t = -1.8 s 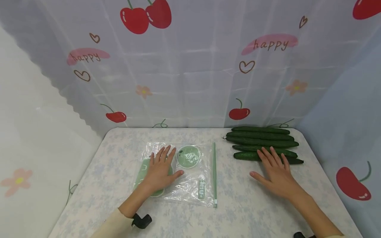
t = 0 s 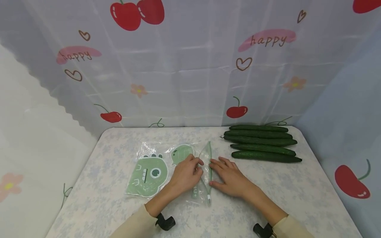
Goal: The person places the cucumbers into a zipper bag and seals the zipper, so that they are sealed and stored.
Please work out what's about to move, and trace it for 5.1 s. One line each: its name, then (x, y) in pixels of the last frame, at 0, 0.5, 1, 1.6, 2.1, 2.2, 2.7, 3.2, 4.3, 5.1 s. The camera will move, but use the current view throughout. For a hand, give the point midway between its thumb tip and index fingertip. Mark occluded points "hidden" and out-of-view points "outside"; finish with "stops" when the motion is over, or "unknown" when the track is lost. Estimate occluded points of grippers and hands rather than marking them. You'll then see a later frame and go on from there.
dark green cucumber: (266, 156) (266, 156) (266, 156) (266, 156) (267, 156) (267, 156) (270, 158) (271, 155) (217, 154) (200, 155)
right hand: (211, 173) (211, 175) (214, 171) (271, 160) (294, 160) (294, 161) (296, 165) (301, 162) (242, 159) (220, 158)

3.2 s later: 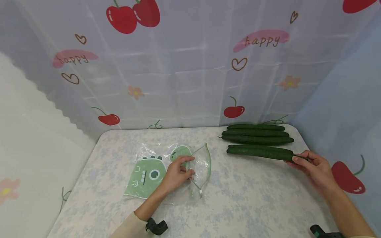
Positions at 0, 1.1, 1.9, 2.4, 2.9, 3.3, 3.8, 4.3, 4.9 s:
clear zipper bag with green dinosaur print: (168, 173) (173, 173) (173, 174) (174, 174) (176, 178) stops
dark green cucumber: (268, 153) (216, 154) (198, 155) (195, 152) (192, 157) (191, 159) (180, 155) (179, 159) (179, 159)
left hand: (195, 165) (199, 165) (203, 166) (203, 165) (204, 170) stops
right hand: (297, 160) (240, 158) (218, 158) (217, 156) (215, 159) (219, 160) (213, 159) (225, 161) (282, 155)

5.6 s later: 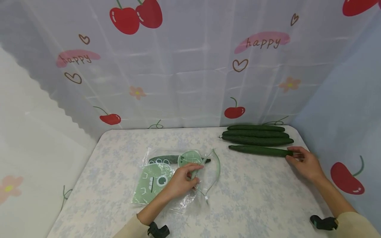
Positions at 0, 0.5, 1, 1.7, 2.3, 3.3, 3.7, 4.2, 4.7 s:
dark green cucumber: (262, 151) (262, 150) (263, 149) (261, 150) (253, 156) (229, 162) (218, 164) (209, 165) (205, 165)
right hand: (288, 152) (289, 151) (293, 152) (293, 157) (286, 159) (263, 162) (251, 162) (240, 163) (236, 163)

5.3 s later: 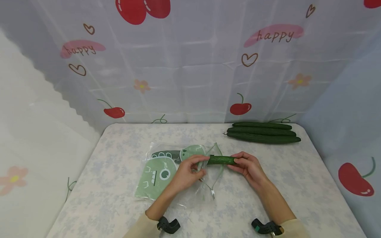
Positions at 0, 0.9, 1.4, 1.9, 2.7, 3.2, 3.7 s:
dark green cucumber: (204, 160) (197, 159) (192, 161) (190, 161) (182, 159) stops
right hand: (235, 158) (224, 159) (216, 162) (217, 161) (226, 161) (272, 147) (297, 138)

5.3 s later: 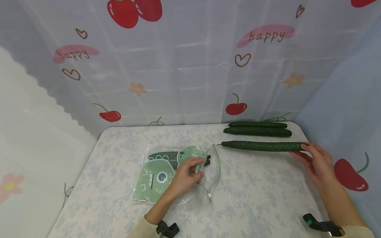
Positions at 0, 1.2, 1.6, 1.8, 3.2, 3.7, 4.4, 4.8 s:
dark green cucumber: (264, 146) (251, 157) (237, 158) (230, 157) (203, 164) (188, 168) (182, 171) (177, 172)
right hand: (305, 145) (289, 156) (276, 158) (270, 158) (238, 160) (222, 164) (215, 169) (211, 169)

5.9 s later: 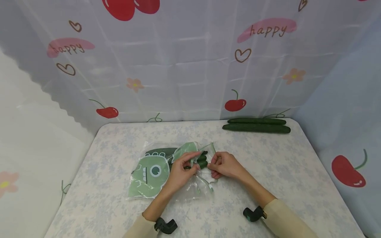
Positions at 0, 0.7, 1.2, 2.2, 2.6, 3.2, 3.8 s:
dark green cucumber: (257, 128) (257, 128) (257, 128) (260, 128) (260, 130) (259, 134) (262, 147)
right hand: (212, 166) (232, 157) (274, 137) (288, 128) unknown

